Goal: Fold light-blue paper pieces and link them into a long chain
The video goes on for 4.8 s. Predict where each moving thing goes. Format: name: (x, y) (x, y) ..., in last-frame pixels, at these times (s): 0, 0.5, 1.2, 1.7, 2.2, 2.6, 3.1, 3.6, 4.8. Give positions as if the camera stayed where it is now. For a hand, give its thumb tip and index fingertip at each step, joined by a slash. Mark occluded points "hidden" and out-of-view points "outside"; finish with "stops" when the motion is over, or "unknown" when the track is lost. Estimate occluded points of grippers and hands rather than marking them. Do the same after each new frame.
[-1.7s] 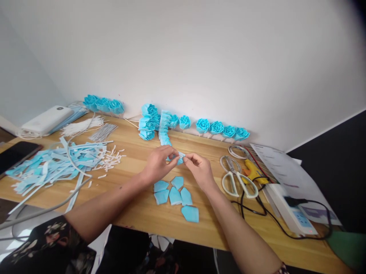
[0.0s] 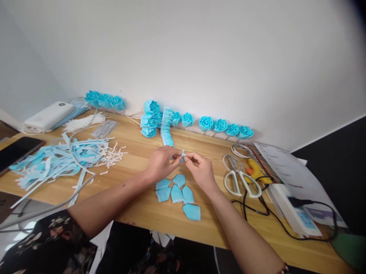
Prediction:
light-blue paper petal: (182, 156) (182, 156) (178, 156) (182, 157) (181, 156) (182, 158) (180, 155) (177, 162) (184, 154)
left hand: (180, 157)/(180, 158) (176, 154)/(177, 157) (134, 142)/(138, 137) (179, 155)/(179, 156) (179, 156)/(180, 156) (180, 158)/(180, 159) (150, 143)/(149, 147) (146, 151)/(149, 143) (158, 146)/(161, 149)

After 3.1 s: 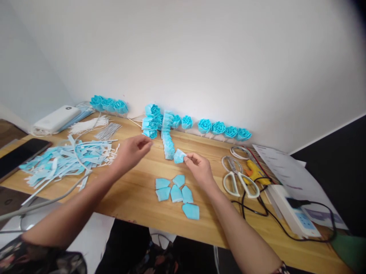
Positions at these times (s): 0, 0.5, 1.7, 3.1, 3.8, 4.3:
light-blue paper petal: (180, 156) (176, 162) (183, 155) (169, 159) (171, 156) (172, 156)
left hand: (151, 144)/(150, 148) (147, 151)/(150, 144) (158, 148)/(161, 150) (171, 146)/(170, 148) (171, 147)/(173, 147) (171, 148)/(174, 147)
right hand: (184, 158)/(183, 160) (181, 161)/(178, 159) (188, 155)/(187, 157) (173, 156)/(173, 154) (175, 154)/(177, 152) (176, 153)/(178, 151)

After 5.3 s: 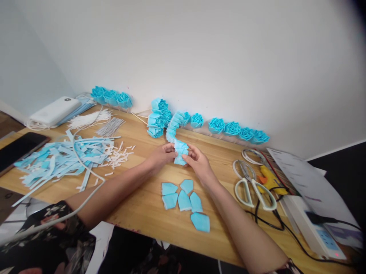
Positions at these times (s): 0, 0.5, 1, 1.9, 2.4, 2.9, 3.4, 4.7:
left hand: (183, 155)/(181, 149) (182, 156)/(181, 149) (182, 158)/(181, 150) (182, 156)/(183, 149) (182, 158)/(183, 150) (182, 159)/(184, 151) (181, 158)/(183, 151) (173, 150)/(173, 152)
right hand: (183, 155)/(185, 144) (183, 157)/(186, 142) (187, 153)/(188, 142) (185, 157)/(187, 143) (185, 158)/(186, 144) (182, 159)/(185, 143) (187, 156)/(188, 143) (193, 156)/(189, 150)

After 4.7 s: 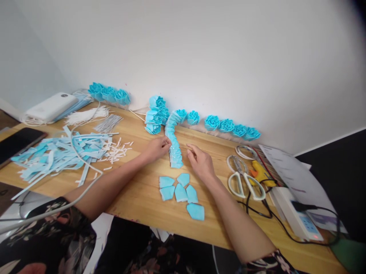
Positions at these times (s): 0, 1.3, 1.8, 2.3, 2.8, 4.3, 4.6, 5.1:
light-blue paper petal: (184, 179) (184, 179) (183, 178) (183, 161) (185, 161) (186, 153) stops
left hand: (170, 145)/(170, 147) (178, 149)/(174, 157) (179, 151)/(176, 158) (184, 154)/(179, 162) (185, 158)/(178, 163) (184, 155)/(178, 158) (183, 155)/(181, 156) (185, 160)/(183, 159)
right hand: (189, 151)/(186, 145) (190, 178)/(186, 180) (190, 176)/(185, 177) (188, 161)/(184, 161) (190, 157)/(188, 163) (189, 161)/(188, 166) stops

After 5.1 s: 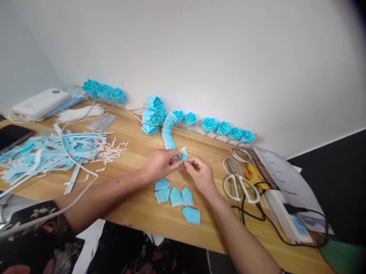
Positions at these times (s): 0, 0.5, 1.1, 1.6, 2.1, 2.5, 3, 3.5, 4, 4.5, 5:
light-blue paper petal: (184, 155) (185, 156) (187, 152) (186, 152) (183, 153) (182, 162) (182, 162) (183, 157) (183, 158) (183, 160) (184, 161)
left hand: (181, 162)/(179, 161) (180, 162)/(181, 161) (165, 143)/(165, 145) (127, 124)/(123, 124) (181, 153)/(178, 156) (181, 162)/(174, 165) (182, 158)/(176, 162) (184, 161)/(181, 163) (183, 161)/(180, 160) (182, 161)/(181, 161) (182, 161)/(181, 163)

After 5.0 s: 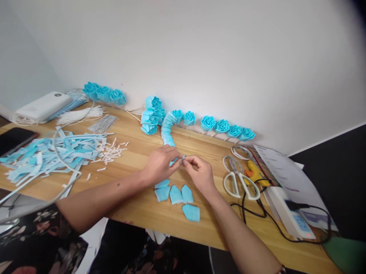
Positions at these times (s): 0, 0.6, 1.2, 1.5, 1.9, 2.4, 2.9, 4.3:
left hand: (181, 159)/(180, 161) (134, 128)/(129, 135) (177, 152)/(177, 154) (178, 154)/(174, 159) (177, 152)/(174, 157) (183, 160)/(180, 160) (181, 158)/(179, 160) (180, 159)/(177, 161)

